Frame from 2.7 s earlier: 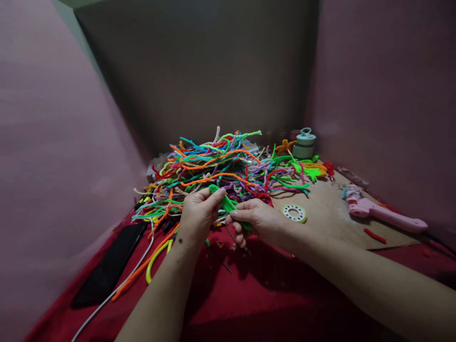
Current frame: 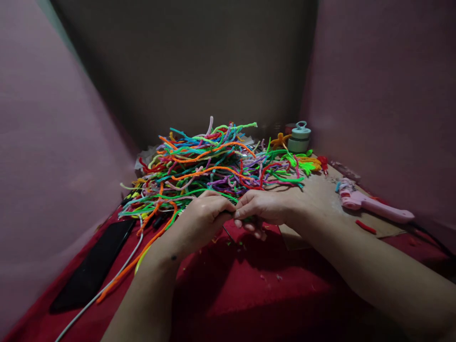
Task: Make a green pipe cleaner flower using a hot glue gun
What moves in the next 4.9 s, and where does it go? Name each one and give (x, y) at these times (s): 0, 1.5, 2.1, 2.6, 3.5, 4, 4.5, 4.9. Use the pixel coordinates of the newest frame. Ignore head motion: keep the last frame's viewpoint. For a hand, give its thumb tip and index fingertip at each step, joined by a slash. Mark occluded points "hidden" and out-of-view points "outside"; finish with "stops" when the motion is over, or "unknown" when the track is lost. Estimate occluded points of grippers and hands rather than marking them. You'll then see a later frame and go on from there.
green pipe cleaner leaf: (234, 209) (232, 190) (235, 189) (232, 193) (234, 187) (233, 199) (238, 201) (231, 195)
left hand: (232, 213)/(237, 218) (225, 195)/(228, 193) (227, 195)/(231, 193) (225, 197)/(232, 196) (223, 191)/(227, 191) (225, 201)/(231, 204) (227, 203)/(234, 208) (228, 204)/(233, 211)
right hand: (237, 221)/(238, 227) (231, 189)/(238, 197) (234, 190)/(240, 194) (232, 199)/(230, 207) (232, 195)/(234, 194) (236, 199)/(237, 207) (241, 200)/(244, 201) (239, 204)/(240, 206)

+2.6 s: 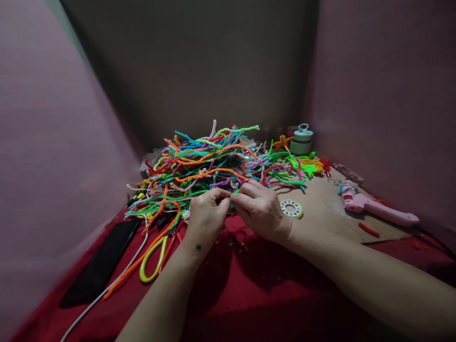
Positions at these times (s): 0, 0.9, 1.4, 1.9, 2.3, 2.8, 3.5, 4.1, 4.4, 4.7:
green pipe cleaner leaf: (234, 195) (236, 189) (234, 200) (239, 202) (233, 196) (224, 188) (219, 181) (221, 181) (221, 190) (220, 192)
left hand: (227, 199)/(234, 198) (225, 193)/(229, 192) (227, 202)/(233, 205) (229, 204)/(235, 209) (230, 205)/(235, 212) (217, 188)/(212, 178) (232, 195)/(229, 197) (232, 193)/(232, 194) (236, 197)/(234, 202) (228, 191)/(227, 195)
right hand: (234, 200)/(232, 208) (234, 196)/(236, 195) (238, 200)/(239, 208) (242, 202)/(245, 202) (240, 205)/(242, 207) (238, 197)/(239, 198) (229, 202)/(235, 209) (231, 198)/(235, 206) (233, 205)/(239, 213) (234, 210)/(237, 216)

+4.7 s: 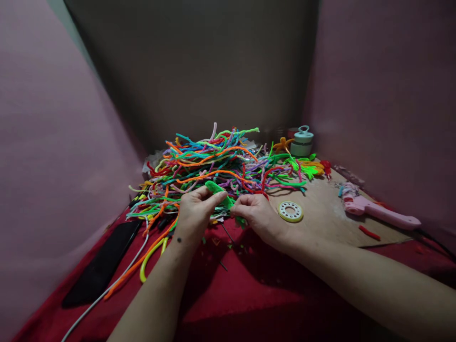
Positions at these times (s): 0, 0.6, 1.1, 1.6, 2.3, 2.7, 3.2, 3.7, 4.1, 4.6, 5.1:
green pipe cleaner leaf: (220, 194) (223, 199) (222, 198) (223, 200) (230, 188) (236, 183) (245, 191) (245, 188) (248, 192) (245, 189) (239, 178)
left hand: (228, 193)/(227, 197) (216, 187)/(216, 188) (213, 185)/(215, 190) (225, 191)/(217, 205) (226, 188)/(223, 194) (242, 201)/(239, 207) (247, 208)/(240, 222) (242, 200)/(241, 212) (246, 205)/(246, 218) (245, 201)/(245, 216) (238, 198)/(239, 214)
right hand: (233, 212)/(237, 218) (232, 213)/(236, 219) (232, 212)/(235, 219) (228, 212)/(233, 220) (232, 204)/(238, 209) (234, 196)/(237, 198) (240, 180)/(241, 189) (248, 172)/(237, 181) (250, 170)/(242, 181) (242, 179)/(240, 185) (235, 191)/(234, 198)

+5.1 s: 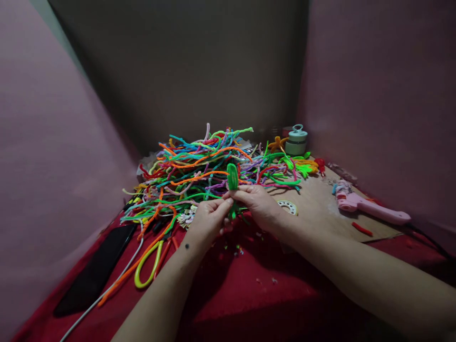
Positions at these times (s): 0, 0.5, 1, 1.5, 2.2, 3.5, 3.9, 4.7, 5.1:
green pipe cleaner leaf: (232, 180) (217, 198) (217, 195) (212, 194) (211, 199) (270, 160) stops
thin dark wire: (214, 264) (214, 264) (214, 264) (214, 264) (214, 264) (214, 264) (195, 254) (215, 233) (219, 220)
wire stem with pale stamen tip: hidden hidden hidden hidden hidden (176, 189) (177, 192) (172, 187) (192, 184)
left hand: (232, 199)/(233, 215) (220, 192)/(214, 205) (223, 195)/(213, 208) (218, 191)/(207, 205) (203, 183)/(204, 183) (181, 187)/(180, 189) (183, 188)/(182, 190) (174, 185)/(173, 182) (201, 190)/(201, 188)
right hand: (228, 193)/(228, 200) (221, 215)/(222, 225) (224, 214)/(220, 222) (224, 209)/(222, 214) (225, 212)/(225, 216) (224, 212)/(222, 218) (203, 265)/(207, 253) (223, 228)/(221, 233) (221, 229)/(220, 230)

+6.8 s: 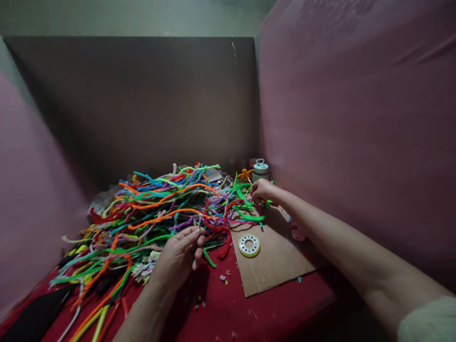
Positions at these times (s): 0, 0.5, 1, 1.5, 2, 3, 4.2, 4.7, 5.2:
wire stem with pale stamen tip: (199, 227) (201, 227) (202, 225) (202, 226) (203, 226) (193, 231) (197, 236) (200, 237) (201, 234)
lime green pipe cleaner leaf: hidden hidden hidden (269, 200) (271, 199) (230, 222) (221, 230) (222, 225) (218, 224)
pink hot glue gun: (298, 233) (298, 233) (298, 233) (298, 233) (298, 233) hidden hidden (301, 229) (307, 228)
left hand: (204, 231)/(204, 231) (205, 232)/(204, 232) (206, 233)/(205, 234) (206, 233)/(205, 234) (205, 232)/(204, 232) (210, 237)/(209, 234) (214, 247)/(211, 248) (215, 243)/(214, 243) (214, 239)/(211, 240)
right hand: (250, 197)/(250, 196) (262, 191)/(261, 190) (262, 198)/(263, 195) (265, 197)/(266, 194) (265, 196)/(268, 194) (233, 223)/(232, 215) (229, 217)/(225, 218) (313, 236)/(303, 219) (308, 236)/(303, 224)

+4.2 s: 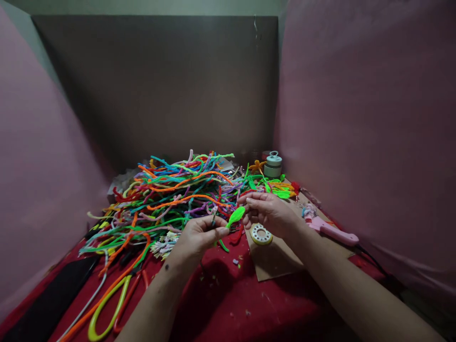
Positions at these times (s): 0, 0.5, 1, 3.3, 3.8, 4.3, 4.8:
wire stem with pale stamen tip: (214, 219) (217, 220) (217, 217) (187, 211) stops
lime green pipe cleaner leaf: (237, 215) (238, 211) (234, 209) (206, 196) stops
pink hot glue gun: hidden (315, 222) (323, 219) hidden hidden (254, 214) hidden
left hand: (230, 230)/(227, 231) (232, 227)/(230, 227) (230, 223)/(227, 224) (208, 210)/(205, 212) stops
right hand: (247, 203)/(241, 204) (327, 229)/(318, 212) (324, 229)/(319, 217) unknown

